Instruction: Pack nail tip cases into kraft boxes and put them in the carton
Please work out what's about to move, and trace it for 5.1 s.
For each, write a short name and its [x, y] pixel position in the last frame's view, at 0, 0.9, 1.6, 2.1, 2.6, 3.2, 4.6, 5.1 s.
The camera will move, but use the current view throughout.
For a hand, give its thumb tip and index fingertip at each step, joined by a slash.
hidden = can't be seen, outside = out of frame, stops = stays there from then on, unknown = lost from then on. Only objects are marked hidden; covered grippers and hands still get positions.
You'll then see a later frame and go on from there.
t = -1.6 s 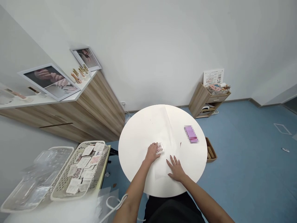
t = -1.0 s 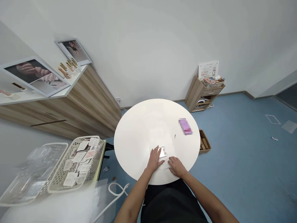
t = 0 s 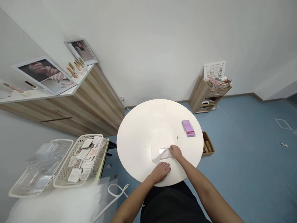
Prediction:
left hand: [166, 171]/[170, 170] [161, 158]/[164, 150] [159, 157]/[159, 155] [158, 156]/[158, 156] [158, 165]/[162, 153] [158, 166]/[160, 159] [156, 160]/[159, 149] [155, 160]/[158, 156]
right hand: [170, 148]/[170, 150] [166, 158]/[162, 151] [165, 156]/[162, 154] [164, 157]/[164, 153] [164, 164]/[162, 153] [164, 165]/[161, 160] [160, 159]/[158, 150] [162, 160]/[159, 156]

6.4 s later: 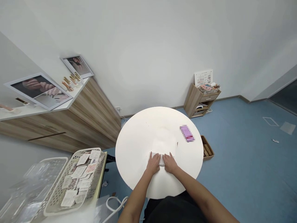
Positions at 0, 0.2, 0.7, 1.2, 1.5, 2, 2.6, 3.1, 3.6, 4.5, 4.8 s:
white foam wrap sheet: [161, 154] [161, 157] [159, 156] [160, 156] [161, 156] [161, 157] [157, 156] [154, 158] [153, 154] [155, 152] [155, 151]
left hand: [158, 166]/[161, 156] [161, 169]/[160, 163] [159, 158]/[157, 162] [156, 164]/[161, 157] [158, 163]/[161, 156] [164, 167]/[166, 157] [160, 168]/[163, 159] [148, 167]/[145, 162] unknown
right hand: [165, 166]/[162, 156] [165, 168]/[162, 159] [164, 160]/[163, 157] [164, 157]/[162, 153] [165, 161]/[161, 155] [172, 158]/[175, 156] [163, 162]/[161, 154] [161, 169]/[157, 162] [160, 169]/[156, 162] [163, 165]/[157, 159] [160, 163]/[155, 159]

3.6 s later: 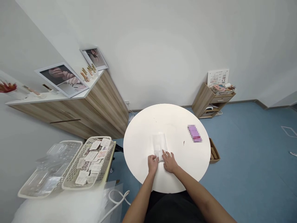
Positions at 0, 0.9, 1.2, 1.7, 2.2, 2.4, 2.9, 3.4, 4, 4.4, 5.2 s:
white foam wrap sheet: [160, 149] [161, 147] [161, 147] [161, 145] [160, 142] [160, 143] [161, 138] [162, 138] [163, 137] [165, 135] [165, 135]
right hand: [164, 164]/[161, 157] [168, 161]/[162, 154] [165, 159]/[160, 154] [165, 154]/[163, 151] [162, 142]/[161, 140] [163, 144]/[161, 141] [163, 138]/[163, 139] [168, 136]/[165, 133] [168, 139]/[164, 135] [147, 156]/[142, 157] outside

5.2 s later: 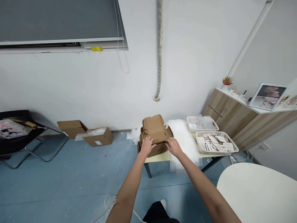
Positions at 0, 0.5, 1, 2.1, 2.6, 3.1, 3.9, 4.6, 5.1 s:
brown kraft mailer box: [155, 129] [153, 127] [152, 126] [240, 148] outside outside [268, 221] [267, 220] [264, 219]
left hand: [156, 144]/[153, 143] [153, 142]/[149, 140] [150, 141]/[150, 137] [216, 154]/[223, 155] [245, 212]/[252, 220] [235, 219]/outside outside outside outside/[264, 221]
right hand: [167, 144]/[166, 143] [159, 140]/[159, 139] [163, 135]/[161, 134] [256, 167]/[245, 166] outside unknown

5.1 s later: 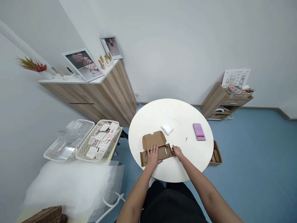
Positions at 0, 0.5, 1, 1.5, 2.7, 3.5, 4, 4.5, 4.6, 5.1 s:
brown kraft mailer box: [155, 149] [155, 149] [154, 149] [155, 148] [156, 148] [157, 148] [157, 147] [156, 147] [156, 146] [152, 140]
left hand: [161, 160]/[158, 144] [161, 161]/[157, 145] [162, 161]/[158, 145] [162, 160]/[158, 145] [146, 159]/[147, 153] [151, 155]/[148, 153] [149, 156]/[149, 156] [152, 155]/[149, 150] [158, 158]/[155, 147] [157, 153]/[153, 140]
right hand: [174, 145]/[172, 149] [169, 151]/[168, 151] [165, 153]/[167, 152] [163, 152]/[165, 146] [163, 164]/[157, 146] [163, 164]/[158, 146] [162, 164]/[157, 146] [162, 162]/[157, 146] [162, 161]/[156, 145] [166, 130]/[166, 126]

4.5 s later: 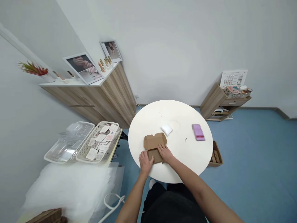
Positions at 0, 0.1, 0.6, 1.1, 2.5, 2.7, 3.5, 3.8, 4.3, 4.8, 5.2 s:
white foam wrap sheet: [167, 129] [167, 129] [165, 129] [165, 131] [160, 150] [160, 151] [158, 148] [158, 148] hidden hidden hidden
brown kraft mailer box: [155, 147] [155, 147] [152, 141] [151, 140] [158, 142] [159, 142] [160, 142] [161, 144] [160, 148] [161, 152] [160, 146]
left hand: [152, 156]/[149, 150] [158, 159]/[155, 148] [157, 154]/[152, 141] [157, 152]/[152, 140] [161, 155]/[159, 143] [159, 154]/[158, 144] [151, 137]/[149, 131] [150, 143]/[152, 136] [151, 158]/[153, 147] [155, 162]/[153, 152] [152, 152]/[154, 149]
right hand: [162, 163]/[157, 146] [162, 162]/[156, 146] [166, 131]/[165, 127] [165, 130]/[169, 126] [161, 153]/[163, 149] [163, 147]/[165, 146] [166, 131]/[165, 130] [169, 137]/[165, 135] [173, 153]/[167, 144] [172, 159]/[170, 148] [171, 148]/[169, 143]

